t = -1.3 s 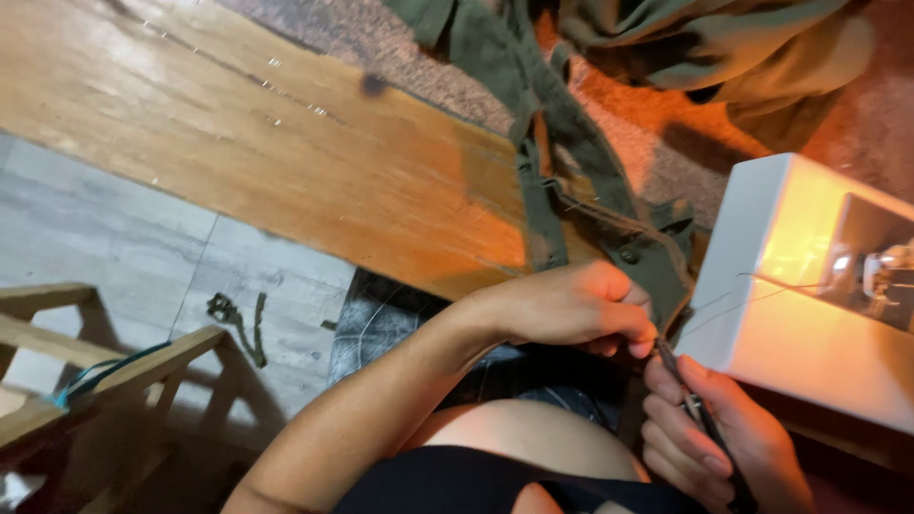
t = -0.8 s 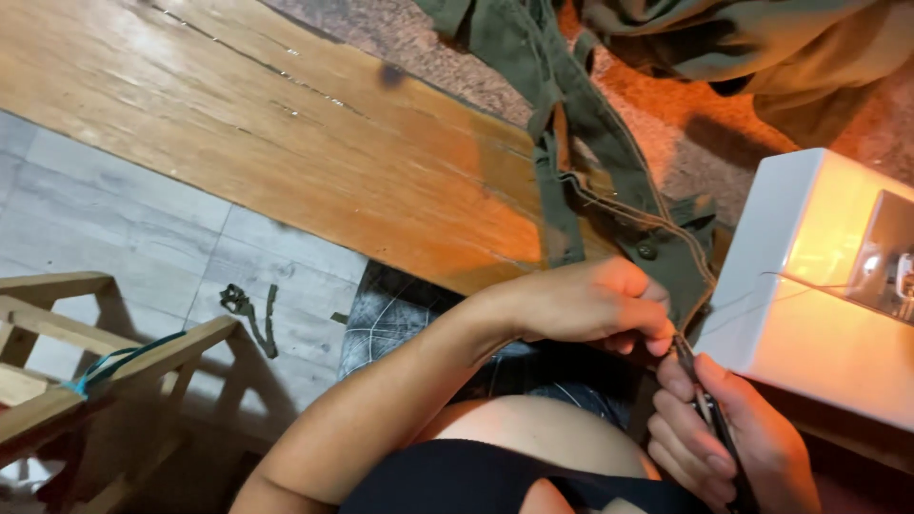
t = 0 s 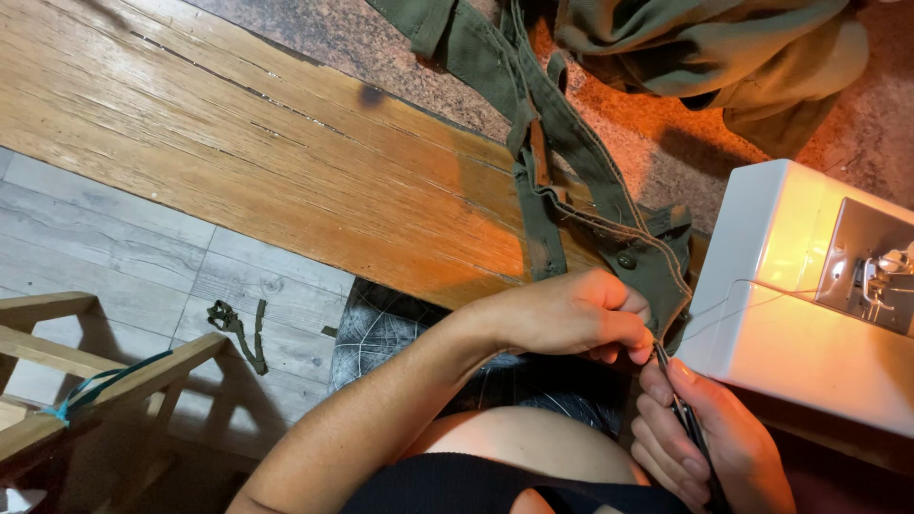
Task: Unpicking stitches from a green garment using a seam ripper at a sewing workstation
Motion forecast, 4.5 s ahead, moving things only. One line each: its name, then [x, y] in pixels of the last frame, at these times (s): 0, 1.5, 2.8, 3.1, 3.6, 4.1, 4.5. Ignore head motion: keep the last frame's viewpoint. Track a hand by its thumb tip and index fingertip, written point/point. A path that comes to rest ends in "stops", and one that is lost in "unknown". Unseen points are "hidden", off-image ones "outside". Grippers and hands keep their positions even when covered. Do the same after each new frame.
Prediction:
olive green garment: [628, 86] outside outside outside outside stops
black thread snips: [685, 414] [679, 143] [683, 161] [703, 138] [712, 155] [703, 168] [702, 168]
left hand: [651, 344]/[627, 359] [619, 75]/[604, 81] [632, 53]/[623, 85] [633, 63]/[619, 92] [636, 66]/[613, 92] [634, 69]/[616, 102] [633, 72]/[610, 105]
right hand: [672, 360]/[657, 409] [646, 73]/[637, 133] [665, 113]/[635, 164] [674, 81]/[641, 137] [668, 101]/[650, 152] [660, 117]/[646, 166] [661, 115]/[647, 164]

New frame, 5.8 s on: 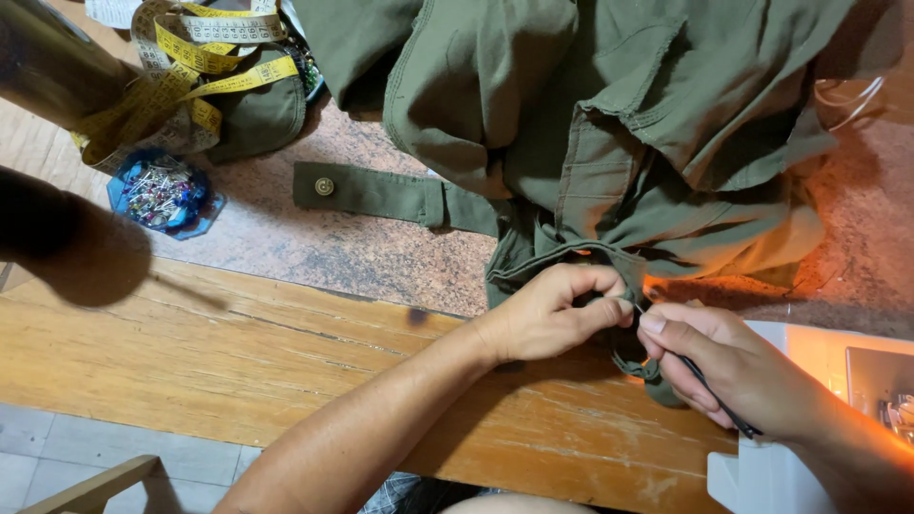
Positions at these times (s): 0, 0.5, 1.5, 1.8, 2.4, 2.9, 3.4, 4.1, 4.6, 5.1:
black thread snips: [695, 370] [698, 370] [701, 361] [709, 357] [700, 360] [697, 367] [708, 364] [706, 363] [688, 366] [690, 371]
left hand: [630, 302]/[606, 321] [628, 298]/[620, 321] [618, 296]/[617, 319] [621, 298]/[624, 324] [623, 297]/[617, 319] [624, 298]/[620, 322] [629, 299]/[629, 321] [632, 303]/[615, 323] [632, 306]/[604, 325] [630, 306]/[606, 323]

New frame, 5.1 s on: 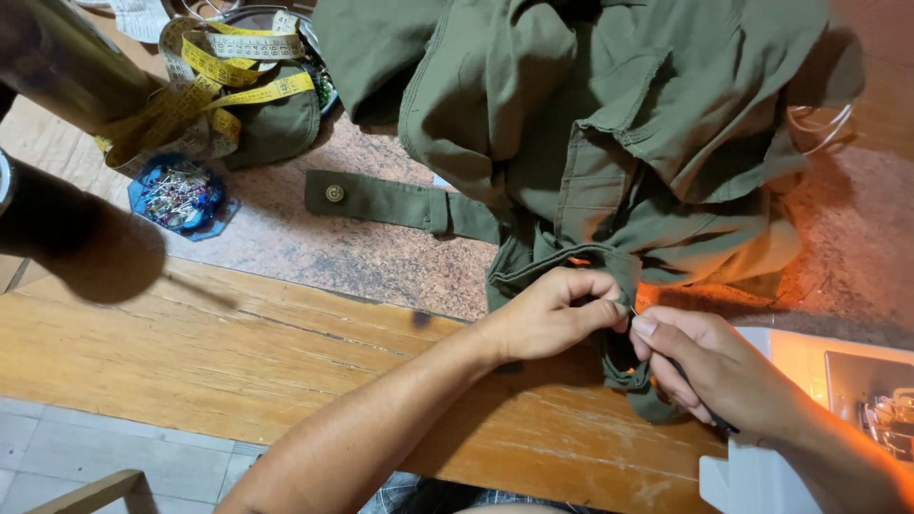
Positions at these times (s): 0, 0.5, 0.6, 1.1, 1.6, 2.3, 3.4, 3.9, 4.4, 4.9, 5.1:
black thread snips: [681, 371] [687, 351] [688, 311] [693, 313] [686, 330] [692, 324] [729, 349] [723, 330] [722, 307] [701, 326] [696, 329]
left hand: [625, 309]/[603, 324] [607, 304]/[601, 325] [603, 319]/[599, 336] [618, 312]/[617, 321] [615, 325]/[601, 346] [615, 331]/[610, 327] [624, 298]/[615, 291] [641, 304]/[636, 287] [647, 309]/[646, 310] [642, 303]/[650, 306] [637, 301]/[654, 295]
right hand: [638, 321]/[644, 362] [671, 307]/[655, 318] [665, 312]/[651, 288] [643, 314]/[631, 310] [632, 334]/[618, 337] [642, 325]/[648, 340] [648, 316]/[663, 297] [661, 298]/[664, 283] [671, 297]/[662, 303] [661, 295]/[654, 317] [656, 302]/[637, 309]

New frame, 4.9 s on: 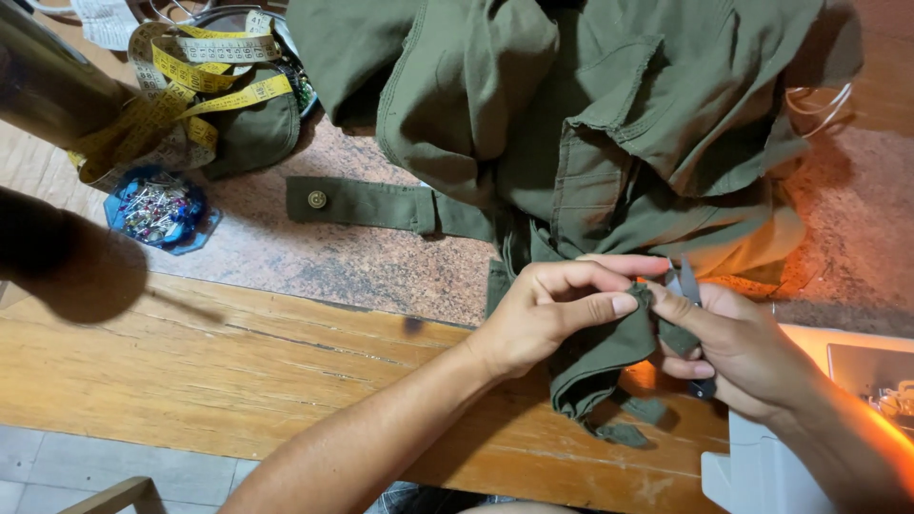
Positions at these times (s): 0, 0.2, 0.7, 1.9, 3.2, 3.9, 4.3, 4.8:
black thread snips: [691, 321] [687, 324] [696, 298] [668, 330] [684, 318] [690, 324] [681, 323] [685, 308]
left hand: [627, 303]/[634, 306] [622, 301]/[639, 294] [610, 282]/[620, 273] [606, 297]/[616, 283] [616, 310]/[625, 295] [616, 307]/[604, 310] [607, 317]/[609, 316] [614, 309]/[623, 301]
right hand: [649, 291]/[643, 313] [645, 297]/[627, 304] [661, 289]/[654, 286] [647, 296]/[622, 327] [637, 310]/[644, 287] [636, 313]/[645, 294] [648, 315]/[647, 295] [640, 297]/[638, 305]

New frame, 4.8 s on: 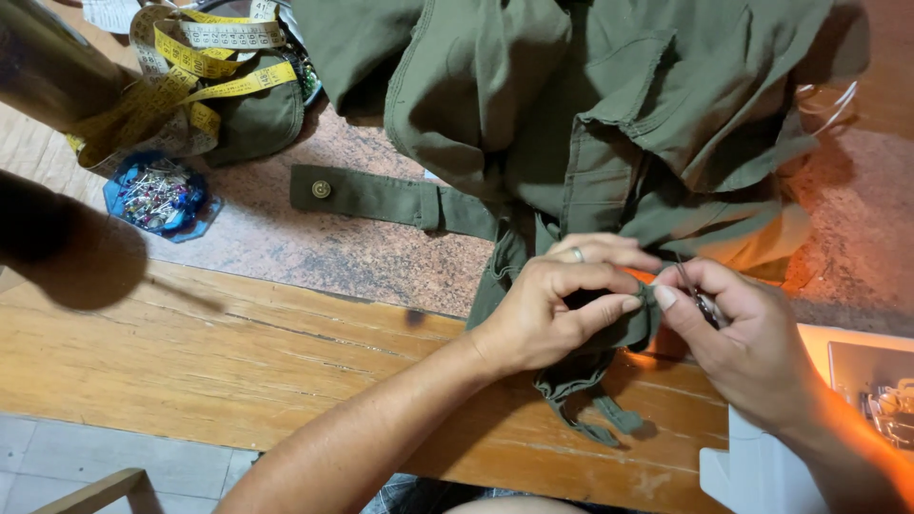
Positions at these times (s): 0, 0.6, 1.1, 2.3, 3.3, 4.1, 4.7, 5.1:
black thread snips: [704, 304] [696, 291] [685, 297] [691, 338] [683, 341] [689, 344] stops
right hand: [659, 293]/[656, 301] [658, 285]/[653, 295] [652, 291]/[630, 306] [669, 298]/[655, 345] [654, 303]/[656, 346] [657, 306]/[661, 351] stops

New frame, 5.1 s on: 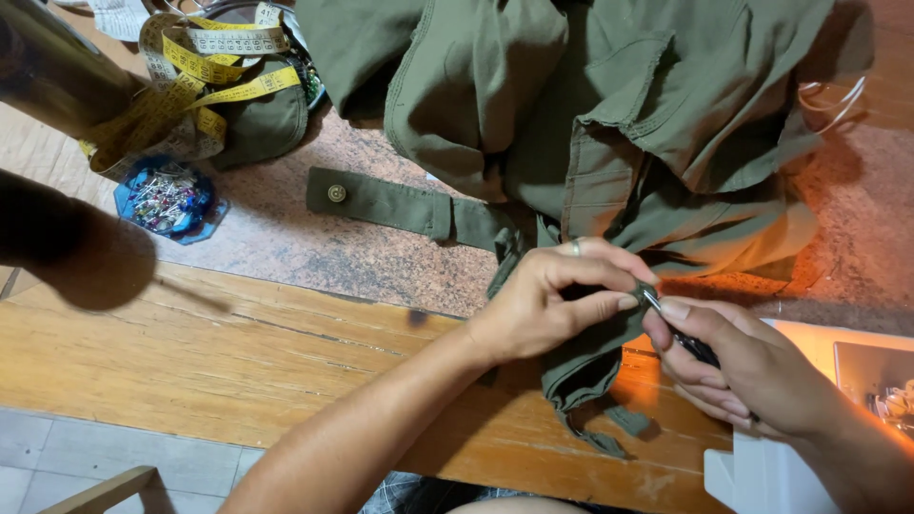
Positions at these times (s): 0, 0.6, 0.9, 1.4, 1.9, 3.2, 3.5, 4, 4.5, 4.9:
black thread snips: [695, 347] [693, 350] [714, 319] [701, 310] [705, 295] [685, 288] [689, 301] [687, 291] [684, 327] [675, 322]
left hand: [633, 300]/[643, 299] [634, 305]/[644, 299] [625, 289]/[632, 284] [637, 307]/[640, 302] [637, 307]/[637, 304] [635, 303]/[632, 311] [639, 314]/[639, 317] [633, 306]/[640, 299] [620, 282]/[622, 283] [622, 285]/[625, 289]
right hand: [663, 304]/[662, 353] [660, 307]/[667, 354] [679, 302]/[672, 311] [658, 299]/[664, 300] [666, 293]/[662, 301] [654, 291]/[632, 290] [655, 301]/[647, 315] [660, 298]/[641, 300] [669, 287]/[632, 320] [661, 291]/[638, 334]

